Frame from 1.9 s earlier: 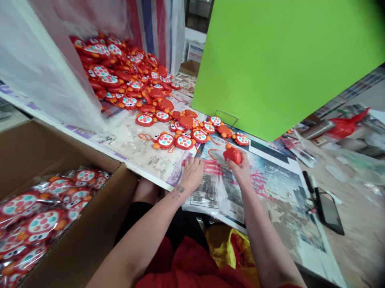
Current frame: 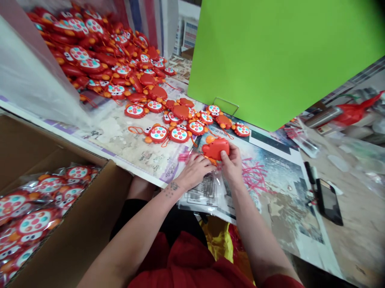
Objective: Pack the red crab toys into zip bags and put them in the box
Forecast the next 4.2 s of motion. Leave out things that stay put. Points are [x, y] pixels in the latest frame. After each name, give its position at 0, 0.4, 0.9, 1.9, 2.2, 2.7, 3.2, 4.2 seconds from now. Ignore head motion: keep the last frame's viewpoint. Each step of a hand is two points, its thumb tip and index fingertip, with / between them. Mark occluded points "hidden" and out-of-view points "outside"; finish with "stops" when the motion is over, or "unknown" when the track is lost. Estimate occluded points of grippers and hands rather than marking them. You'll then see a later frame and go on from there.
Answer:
red crab toy: [216, 149] [221, 146] [213, 155] [202, 184] [201, 178] [200, 182] [199, 182] [203, 178]
pink peel-off strip: hidden hidden hidden hidden hidden hidden [190, 155] [237, 161]
left hand: [208, 169]/[216, 170] [206, 171]/[214, 171] [210, 166]/[208, 167] [203, 160]/[204, 158] [199, 156]/[195, 151] [196, 163]/[201, 161] [194, 163]/[200, 162] [197, 163]/[196, 166]
right hand: [222, 152]/[225, 143] [224, 152]/[228, 146] [221, 151]/[219, 147] [218, 160]/[214, 150] [221, 159]/[218, 149] [199, 159]/[194, 148] [193, 158]/[183, 147] [238, 155]/[236, 152]

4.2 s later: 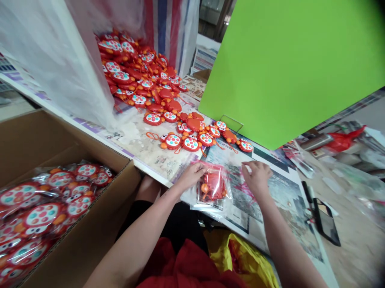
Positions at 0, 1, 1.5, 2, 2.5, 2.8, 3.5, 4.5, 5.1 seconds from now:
red crab toy: [214, 185] [213, 184] [202, 170] hidden hidden hidden hidden hidden hidden
red crab toy: [246, 146] [246, 146] [246, 146] [246, 146] [246, 146] [246, 146] [243, 142] [244, 152] [244, 162]
clear plastic bag: [213, 184] [213, 183] [201, 170] hidden hidden hidden hidden hidden hidden
clear plastic bag: hidden hidden [208, 192] [205, 188] [204, 185] [205, 191] stops
left hand: [208, 170]/[207, 173] [202, 168]/[201, 171] [194, 158]/[195, 151] [190, 211]/[186, 173] [192, 207]/[204, 188] [211, 216]/[201, 195] [206, 177]/[207, 177] [207, 173]/[209, 171] [208, 172]/[209, 170]
right hand: [244, 167]/[242, 165] [229, 170]/[227, 171] [220, 172]/[216, 167] [214, 176]/[211, 166] [217, 174]/[211, 163] [217, 175]/[209, 167] [237, 139]/[240, 137] unknown

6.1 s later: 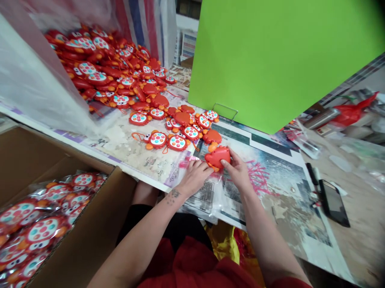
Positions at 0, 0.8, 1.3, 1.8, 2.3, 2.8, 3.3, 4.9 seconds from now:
red crab toy: [218, 158] [209, 171] [206, 193] [208, 185] [203, 187] [206, 183] [207, 183] [190, 167]
clear plastic bag: [202, 190] [202, 189] [204, 191] [206, 183] [203, 185] [207, 181] [208, 181] [191, 165]
pink peel-off strip: hidden hidden hidden hidden [192, 159] [224, 156] [241, 162] hidden
left hand: [206, 173]/[212, 172] [206, 166]/[206, 168] [208, 166]/[207, 165] [200, 167]/[201, 167] [196, 167]/[202, 159] [197, 168]/[202, 161] [200, 168]/[202, 169] [175, 156]/[171, 146]
right hand: [222, 160]/[226, 146] [217, 163]/[213, 158] [220, 162]/[216, 151] [219, 161]/[217, 151] [196, 160]/[188, 150] [231, 149]/[230, 145] [243, 156]/[240, 153] [212, 170]/[209, 164]

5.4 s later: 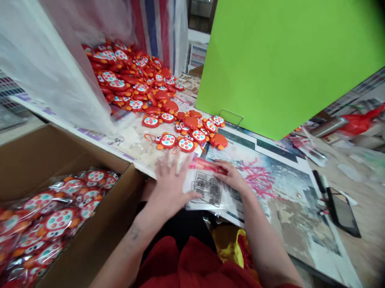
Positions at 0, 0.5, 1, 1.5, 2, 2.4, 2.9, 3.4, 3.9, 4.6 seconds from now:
red crab toy: [218, 142] [218, 142] [218, 142] [218, 140] [236, 158] [234, 167] [220, 164] [214, 172] [212, 188] [211, 181]
left hand: [191, 195]/[183, 159] [197, 202]/[206, 184] [212, 172]/[211, 169] [212, 173]/[209, 170] [210, 172]/[209, 168] [212, 171]/[212, 165] [217, 174]/[214, 173] [210, 167]/[212, 168] [215, 165]/[215, 166] [203, 165]/[205, 165]
right hand: [214, 174]/[211, 164] [213, 171]/[207, 165] [217, 166]/[211, 162] [214, 141]/[221, 136] [238, 160]/[239, 151] [236, 167]/[235, 158] [225, 163]/[224, 154] [226, 161]/[222, 159] [225, 163]/[225, 152] [223, 162]/[222, 152]

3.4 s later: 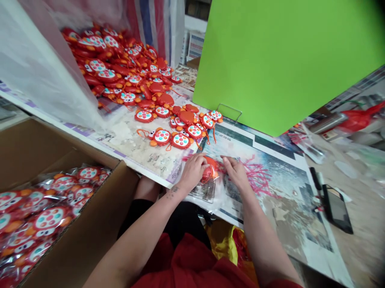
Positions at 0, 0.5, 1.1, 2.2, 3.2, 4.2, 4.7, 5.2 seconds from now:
red crab toy: [209, 170] [208, 187] [206, 180] [205, 182] [205, 180] [205, 178] [182, 153] hidden
clear plastic bag: [205, 183] [206, 185] [205, 179] [204, 180] [204, 178] [204, 177] [180, 153] hidden
left hand: [206, 165]/[208, 166] [210, 163]/[210, 164] [198, 163]/[200, 163] [197, 165]/[204, 162] [195, 163]/[198, 164] [194, 161]/[193, 164] [177, 150]/[178, 144] unknown
right hand: [222, 159]/[218, 156] [221, 161]/[222, 149] [219, 159]/[218, 149] [206, 153]/[204, 148] [212, 160]/[212, 165] [221, 162]/[220, 160] [213, 169]/[209, 162] [213, 166]/[208, 164]

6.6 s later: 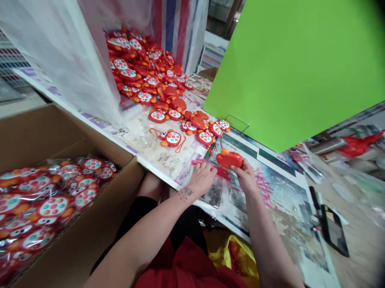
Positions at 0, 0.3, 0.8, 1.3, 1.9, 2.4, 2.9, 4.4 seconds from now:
red crab toy: [229, 160] [233, 168] [236, 170] [223, 171] [220, 174] [220, 174] [218, 173] [210, 186]
left hand: [214, 175]/[213, 173] [215, 175]/[214, 172] [214, 176]/[215, 175] [219, 179]/[216, 177] [216, 172]/[215, 173] [216, 172]/[215, 173] [215, 171]/[214, 173] [205, 167]/[209, 163]
right hand: [230, 165]/[232, 156] [240, 167]/[235, 163] [243, 167]/[238, 164] [227, 168]/[224, 164] [226, 170]/[222, 165] [228, 177]/[224, 163] [227, 175]/[222, 164] [209, 163]/[206, 151]

